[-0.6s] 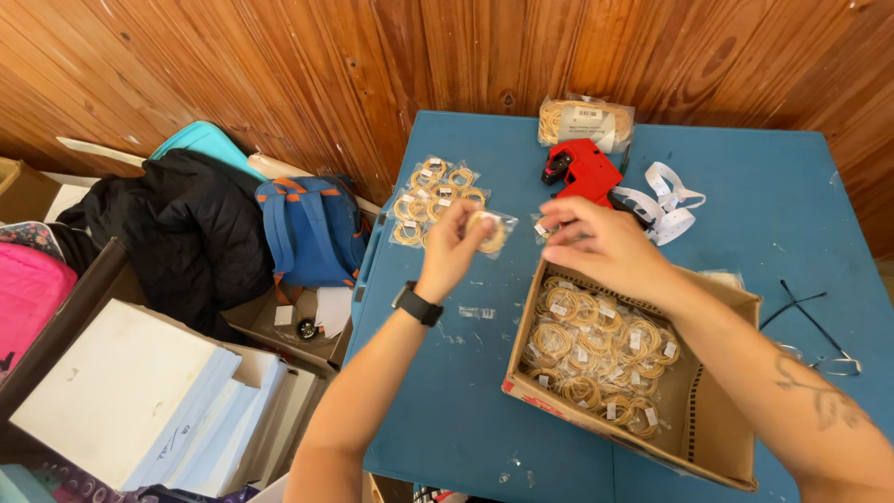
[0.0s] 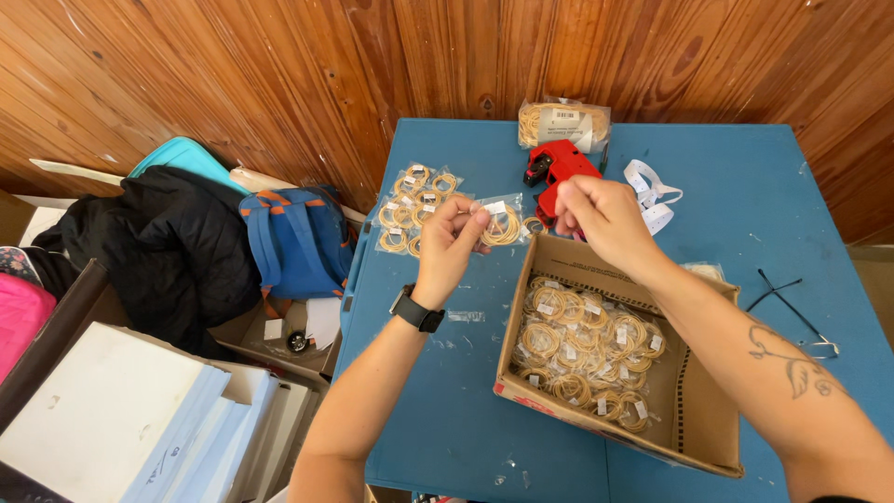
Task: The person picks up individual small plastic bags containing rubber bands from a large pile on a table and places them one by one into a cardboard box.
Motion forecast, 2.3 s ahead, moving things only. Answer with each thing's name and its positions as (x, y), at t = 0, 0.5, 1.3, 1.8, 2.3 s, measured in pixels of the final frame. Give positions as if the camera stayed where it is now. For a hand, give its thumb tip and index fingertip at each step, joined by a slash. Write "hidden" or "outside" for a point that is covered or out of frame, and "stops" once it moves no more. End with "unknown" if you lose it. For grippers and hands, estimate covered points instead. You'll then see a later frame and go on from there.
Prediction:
small clear bag of rubber bands: (499, 222) (464, 215) (523, 267) hidden hidden
left hand: (485, 212)/(483, 216) (452, 208)/(449, 212) (509, 250)/(508, 250) (462, 229)/(471, 225) (401, 244)/(377, 229)
right hand: (560, 188)/(557, 221) (492, 213)/(487, 223) (551, 168)/(544, 182) (544, 193)/(533, 182) (515, 231)/(506, 225)

